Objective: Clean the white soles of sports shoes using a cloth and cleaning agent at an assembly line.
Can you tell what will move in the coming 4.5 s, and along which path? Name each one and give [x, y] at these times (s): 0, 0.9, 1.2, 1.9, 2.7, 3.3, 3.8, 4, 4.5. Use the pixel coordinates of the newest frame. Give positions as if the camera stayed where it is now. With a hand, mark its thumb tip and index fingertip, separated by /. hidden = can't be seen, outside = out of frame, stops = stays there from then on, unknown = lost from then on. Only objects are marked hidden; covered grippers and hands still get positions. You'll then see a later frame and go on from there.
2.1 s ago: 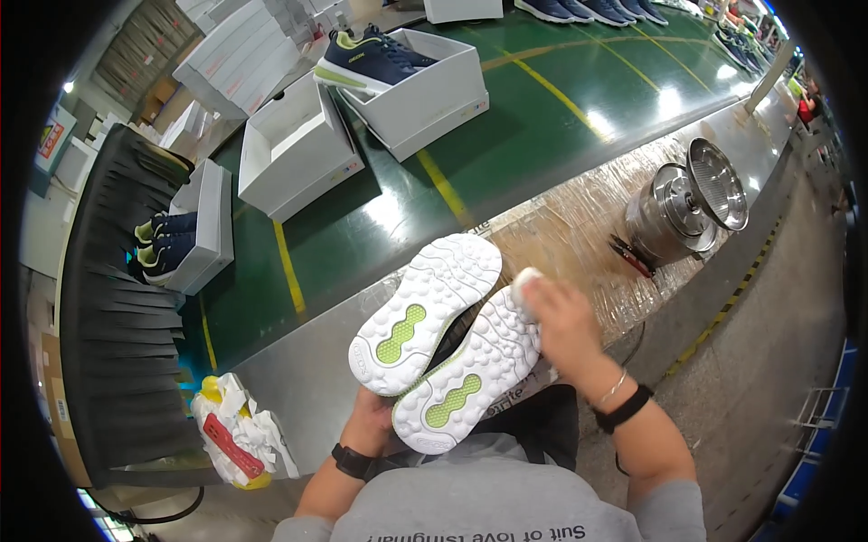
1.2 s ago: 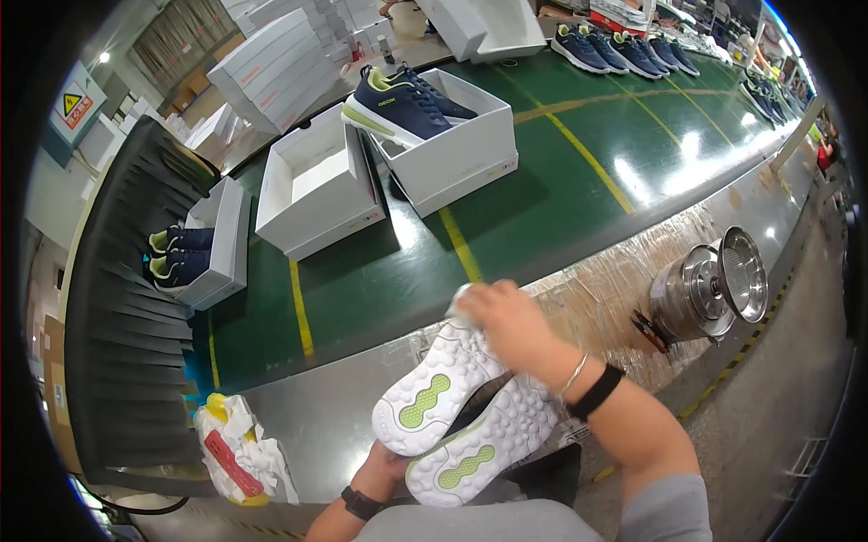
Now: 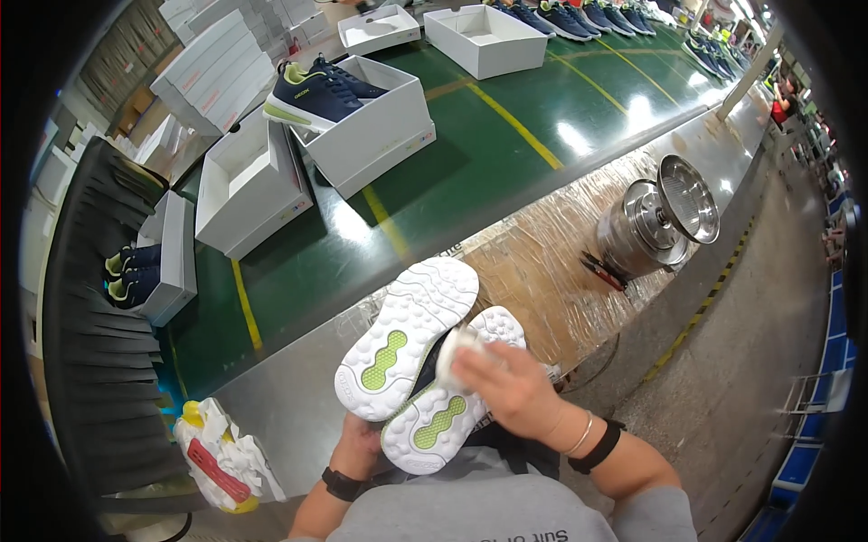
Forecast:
white cleaning cloth: [454, 358] [521, 312] [668, 190] [676, 194] [461, 366] [516, 325] [484, 283] [365, 353] [400, 280]
pair of navy sneakers with white soles: [429, 364] [440, 361] [426, 365] [434, 362] [436, 362] [439, 362] [443, 359] [444, 360] [457, 360]
left hand: [371, 385]/[397, 373] [378, 375]/[403, 365] [401, 419]/[392, 378] [376, 376]/[399, 365] unknown
right hand: [491, 381]/[464, 364] [532, 346]/[517, 322] [686, 199]/[684, 172] [693, 205]/[683, 190] [492, 397]/[468, 377] [529, 365]/[506, 340] [510, 322]/[485, 304] [421, 363]/[381, 354] [429, 320]/[397, 308]

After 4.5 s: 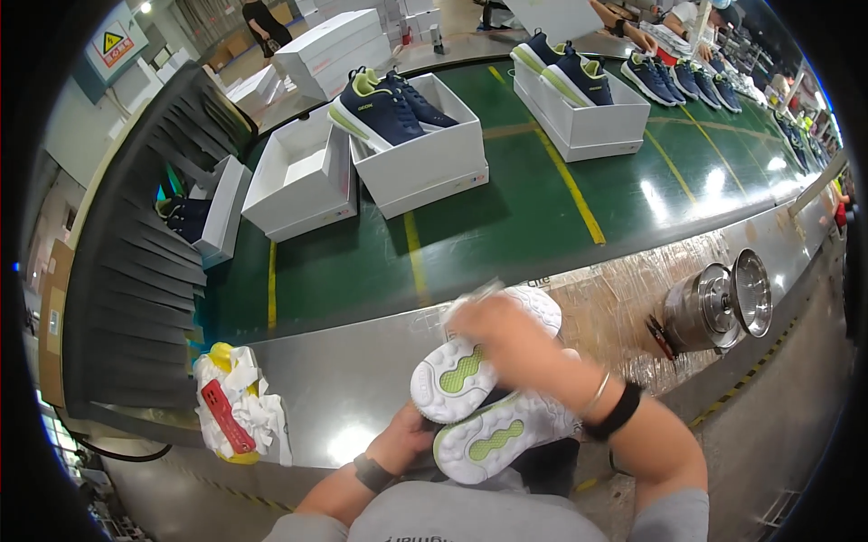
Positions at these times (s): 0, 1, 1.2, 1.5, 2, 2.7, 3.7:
white cleaning cloth: [468, 301] [525, 333] [517, 337] [507, 329] [504, 313] [543, 331] [524, 389]
pair of navy sneakers with white soles: [495, 388] [164, 190] [167, 169] [238, 169] [210, 194] stops
pair of navy sneakers with white soles: [388, 107] [388, 107] [388, 107] [388, 107] [383, 136] [310, 77] [455, 383]
left hand: [448, 414]/[456, 389] [194, 208]/[185, 202] [203, 203]/[191, 181] [223, 195]/[226, 175] [314, 99]/[323, 91] [284, 58]/[280, 61] [469, 395]/[472, 395]
right hand: [485, 346]/[458, 327] [543, 344]/[528, 325] [537, 347]/[527, 327] [526, 340]/[516, 321] [526, 329]/[514, 309] [561, 353]/[554, 329] [536, 418]/[517, 397]

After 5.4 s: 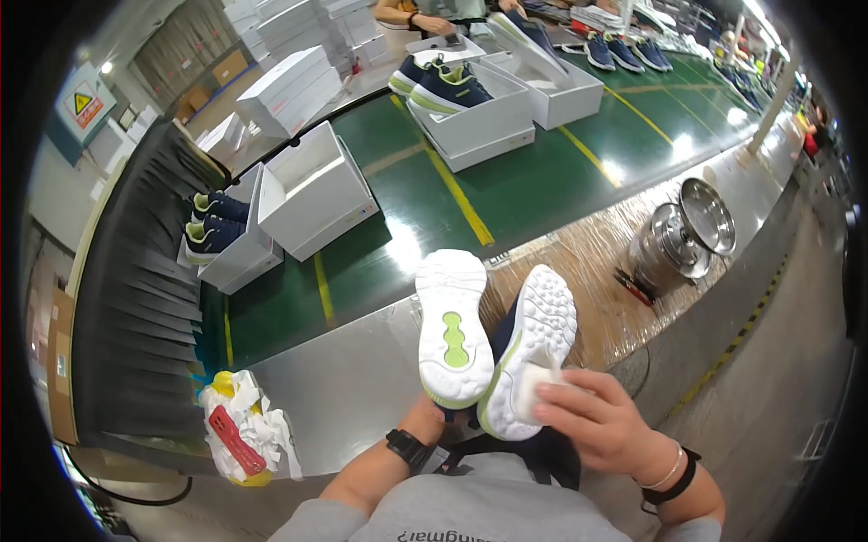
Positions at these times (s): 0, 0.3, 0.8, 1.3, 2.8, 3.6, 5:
white cleaning cloth: [534, 390] [439, 314] [403, 343] [483, 261] [565, 300] [728, 225] [522, 342]
pair of navy sneakers with white soles: [494, 343] [498, 351] [498, 349] [501, 345] [270, 184] [225, 212] [225, 212]
navy sneaker with white sole: [450, 91] [450, 91] [450, 91] [450, 91] [450, 91] [427, 104] [480, 360]
left hand: [485, 339]/[494, 345] [475, 339]/[486, 345] [472, 348]/[487, 353] [484, 330]/[500, 338] [251, 173]/[249, 175] [421, 118]/[426, 103] [440, 351]/[461, 353]
right hand: [564, 432]/[531, 413] [478, 330]/[432, 319] [442, 357]/[408, 364] [503, 269]/[479, 259] [586, 296]/[564, 290] [739, 249]/[742, 224] [536, 377]/[524, 352]

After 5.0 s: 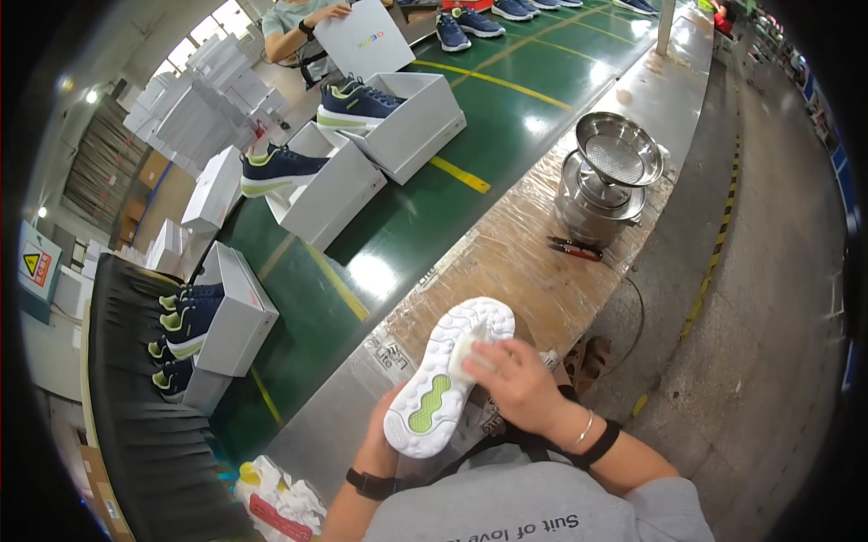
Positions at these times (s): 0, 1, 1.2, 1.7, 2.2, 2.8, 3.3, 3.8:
white cleaning cloth: [468, 352] [504, 286] [492, 331] [423, 423] [456, 359] [527, 269] [517, 279] [508, 266]
navy sneaker with white sole: [448, 375] [460, 371] [458, 365] [476, 356] [467, 343] [393, 317] [258, 207] [242, 259]
navy sneaker with white sole: [282, 169] [282, 169] [282, 169] [282, 169] [282, 169] [282, 169] [282, 169] [260, 199]
left hand: [408, 381]/[429, 375] [418, 371]/[430, 369] [414, 371]/[433, 364] [438, 349]/[447, 346] [432, 351]/[446, 343] [352, 306]/[356, 293] [253, 218]/[259, 222] [247, 206]/[245, 206]
right hand: [496, 380]/[472, 362] [522, 297]/[505, 286] [518, 348]/[494, 334] [465, 448]/[432, 445] [491, 381]/[461, 366] [540, 274]/[528, 261] [526, 283]/[519, 265] [522, 263]/[504, 270]

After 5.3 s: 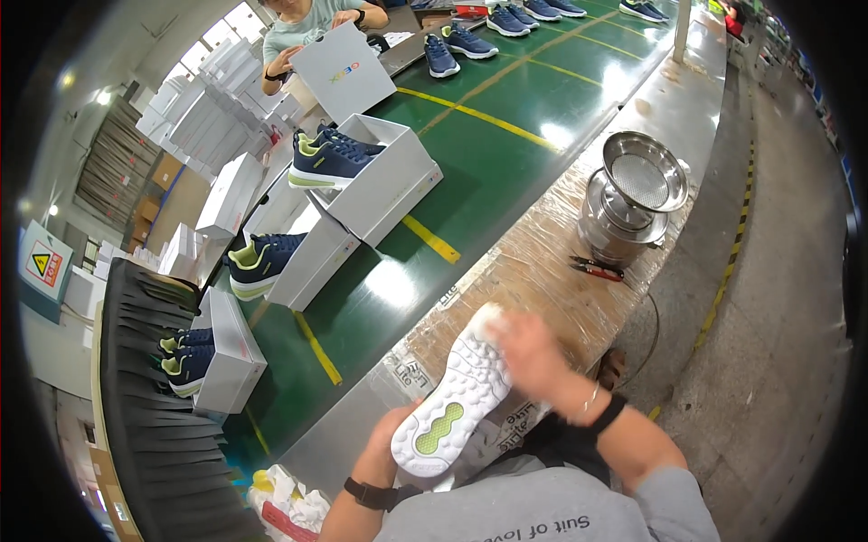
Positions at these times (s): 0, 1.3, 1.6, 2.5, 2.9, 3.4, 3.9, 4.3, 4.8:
white cleaning cloth: [488, 321] [466, 406] [426, 357] [492, 341] [494, 315] [521, 314] [487, 343] [507, 305] [514, 305]
navy sneaker with white sole: [453, 397] [478, 362] [471, 347] [213, 230] [250, 263] stops
navy sneaker with white sole: [328, 164] [328, 164] [328, 164] [328, 164] [328, 164] [285, 171] [452, 362] [463, 385] [465, 382]
left hand: [418, 398]/[437, 403] [434, 369]/[454, 373] [419, 359]/[446, 355] [204, 243]/[206, 235] [263, 235]/[265, 226] [278, 180]/[274, 175] [413, 355]/[441, 361] [429, 381]/[451, 387] [428, 380]/[450, 383]
right hand: [505, 347]/[489, 330] [510, 415]/[477, 411] [480, 370]/[446, 356] [527, 347]/[498, 336] [523, 324]/[503, 311] [544, 325]/[535, 309] [522, 370]/[499, 348] [528, 323]/[510, 305] [538, 321]/[520, 304]

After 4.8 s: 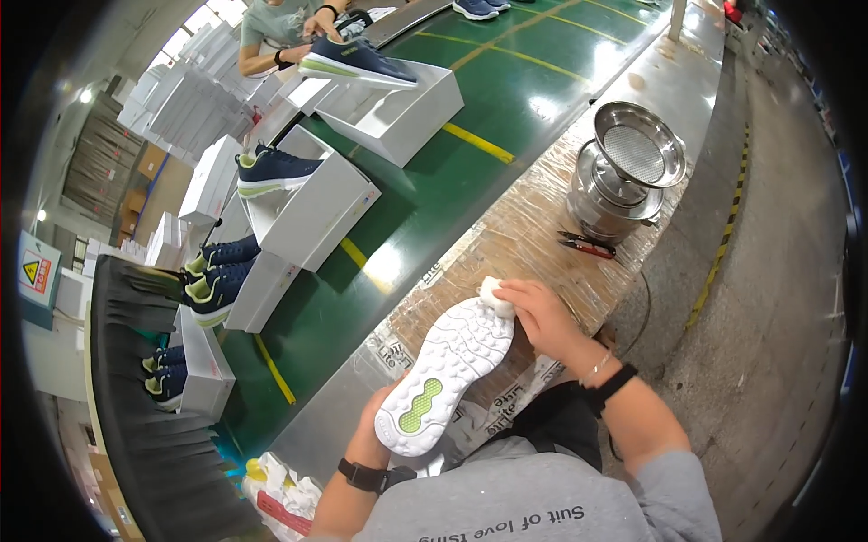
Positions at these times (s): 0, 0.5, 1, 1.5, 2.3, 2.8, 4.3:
white cleaning cloth: [495, 295] [481, 293] [511, 395] [480, 310] [502, 299] [488, 278] [484, 320]
navy sneaker with white sole: [445, 375] [462, 361] [454, 352] [446, 345] [195, 231] [219, 252] [219, 252]
navy sneaker with white sole: [278, 169] [278, 169] [278, 169] [278, 169] [278, 169] [271, 197] [455, 386]
left hand: [406, 374]/[430, 377] [432, 354]/[454, 355] unknown
right hand: [521, 312]/[501, 294] [513, 305]/[491, 286] [534, 425]/[506, 418] [511, 326]/[485, 313] [530, 307]/[512, 288] [513, 288]/[499, 269] [511, 339]/[491, 322]

